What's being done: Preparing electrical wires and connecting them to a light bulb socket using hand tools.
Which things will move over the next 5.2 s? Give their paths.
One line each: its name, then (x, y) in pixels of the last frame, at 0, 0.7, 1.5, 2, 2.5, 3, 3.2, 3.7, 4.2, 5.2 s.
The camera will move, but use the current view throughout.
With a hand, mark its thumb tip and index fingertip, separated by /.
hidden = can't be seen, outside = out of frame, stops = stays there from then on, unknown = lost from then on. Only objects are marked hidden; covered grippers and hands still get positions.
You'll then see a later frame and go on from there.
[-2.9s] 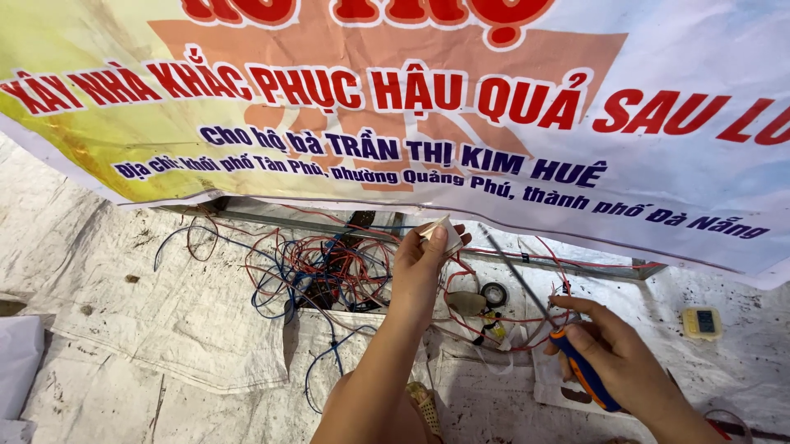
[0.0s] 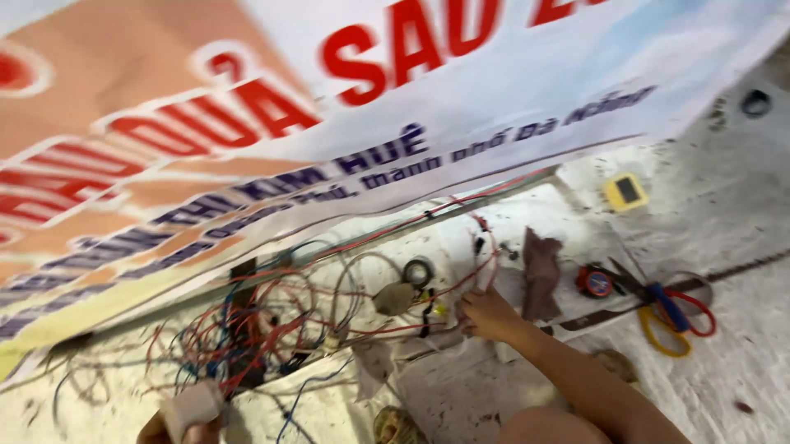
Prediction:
white light bulb socket: (194, 408) (147, 419) outside (123, 443) (266, 326) (337, 321) stops
round socket screw cap: hidden hidden (414, 277) (395, 265) (353, 308) (387, 327) (390, 327) (385, 318) stops
red electrical wire: (358, 331) (302, 342) (282, 428) (302, 330) (314, 322) (414, 404) stops
left hand: (192, 428)/(190, 399) outside/(140, 399) outside outside/(123, 402) (262, 353)/(269, 318) (324, 344)/(330, 305) (332, 340)/(337, 301) (326, 343)/(330, 300) (331, 346)/(329, 302) (342, 355)/(334, 314)
right hand: (466, 329)/(462, 308) (436, 324)/(431, 304) (420, 290)/(420, 269) (400, 283)/(397, 255) (374, 333)/(358, 301) (386, 365)/(377, 308) (389, 361)/(379, 310) (387, 349)/(373, 305) (381, 343)/(368, 307) (386, 330)/(374, 310)

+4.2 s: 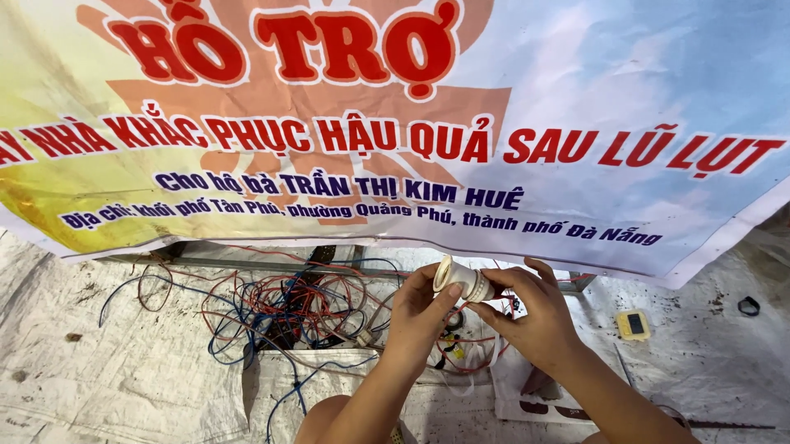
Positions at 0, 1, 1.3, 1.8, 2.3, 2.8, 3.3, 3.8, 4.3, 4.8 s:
white light bulb socket: (459, 279) (457, 282) (460, 283) (460, 280) (461, 282) (460, 282) (458, 283) (458, 304) (458, 308) (463, 315)
round socket screw cap: (486, 289) (482, 294) (485, 295) (482, 293) (483, 294) (481, 294) (479, 295) (470, 306) (471, 313) (478, 319)
left hand: (455, 290)/(453, 270) (460, 297)/(456, 277) (459, 299)/(458, 278) (459, 292)/(459, 273) (461, 294)/(461, 282) (464, 299)/(464, 281) (457, 288)/(456, 265) (451, 282)/(440, 297) (453, 295)/(449, 290) (457, 305)/(452, 289)
right hand: (476, 309)/(487, 276) (483, 302)/(475, 290) (493, 286)/(470, 300) (465, 318)/(471, 276) (477, 305)/(471, 287) (504, 295)/(483, 301) (465, 309)/(473, 279) (457, 319)/(469, 292) (469, 311)/(470, 340) (486, 302)/(481, 333)

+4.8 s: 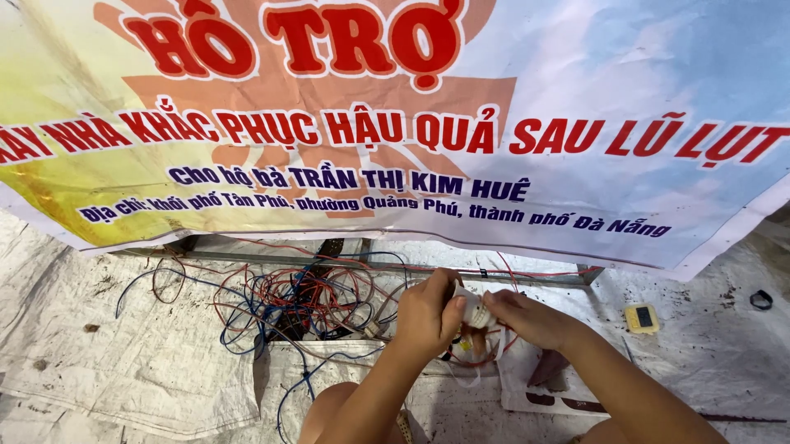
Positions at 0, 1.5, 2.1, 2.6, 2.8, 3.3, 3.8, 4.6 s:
left hand: (464, 296)/(459, 281) (459, 287)/(454, 281) (449, 295)/(454, 286) (443, 276)/(452, 296) (441, 279)/(450, 295) (444, 286)/(451, 286) (450, 279)/(455, 291) (451, 288)/(455, 291)
right hand: (493, 295)/(488, 326) (462, 326)/(469, 295) (467, 321)/(469, 328) (452, 323)/(472, 296) (455, 321)/(468, 302) (462, 313)/(462, 313) (457, 322)/(475, 297) (464, 326)/(471, 314)

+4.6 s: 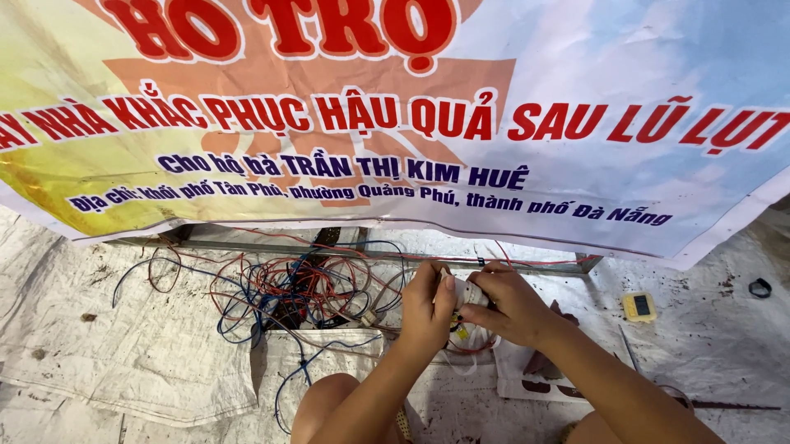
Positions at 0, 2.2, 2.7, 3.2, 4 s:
white light bulb socket: (465, 294) (548, 345) hidden hidden (493, 359)
red electrical wire: (484, 348) (515, 349) (533, 325) (550, 302) (528, 314)
left hand: (447, 274)/(452, 277) (256, 378)/(245, 371) outside (377, 392)/(371, 371) (375, 369)/(377, 355)
right hand: (460, 312)/(468, 300) (561, 357)/(564, 331) unknown

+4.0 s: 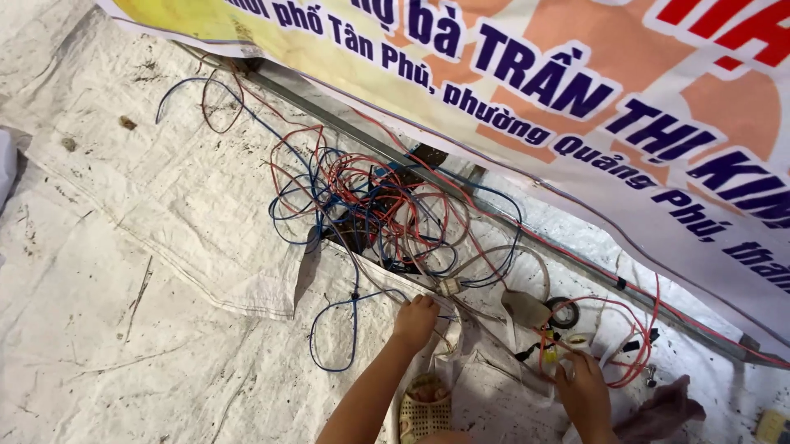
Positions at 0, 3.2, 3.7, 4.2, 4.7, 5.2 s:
blue electrical wire: (346, 222) hidden hidden (650, 300) outside outside
red electrical wire: (630, 339) (638, 323) stops
right hand: (559, 370)/(567, 357) outside outside outside outside outside

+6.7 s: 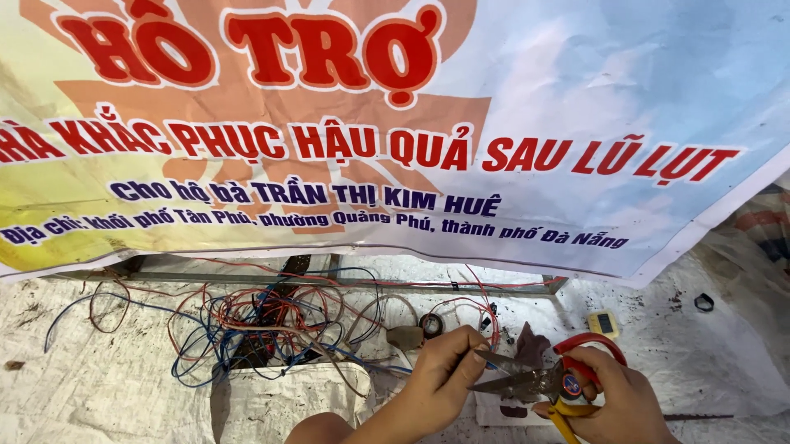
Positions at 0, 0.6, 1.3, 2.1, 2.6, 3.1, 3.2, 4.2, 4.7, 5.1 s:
red and yellow handled scissors: (553, 382) (544, 379) (533, 379) (531, 376) (537, 374) (541, 381) (561, 380) (566, 372) (564, 367) (558, 368)
blue electrical wire: (244, 337) (247, 338) (248, 339) (251, 341) (255, 341) (263, 338) (265, 338) (281, 333) (277, 336) (275, 337)
left hand: (483, 355)/(486, 366) (485, 360)/(493, 364) (478, 341)/(488, 359) (475, 346)/(486, 356) (500, 359)/(491, 340) (496, 370)/(506, 371) (496, 372)/(500, 378) (485, 364)/(490, 364) (480, 361)/(486, 360) (468, 349)/(474, 345)
right hand: (537, 420)/(570, 356) (534, 419)/(557, 358) (529, 426)/(544, 360) (524, 424)/(540, 363) (527, 417)/(544, 362) (525, 425)/(558, 359) (544, 412)/(567, 355) (550, 418)/(586, 356) (551, 412)/(584, 353) (552, 414)/(576, 354)

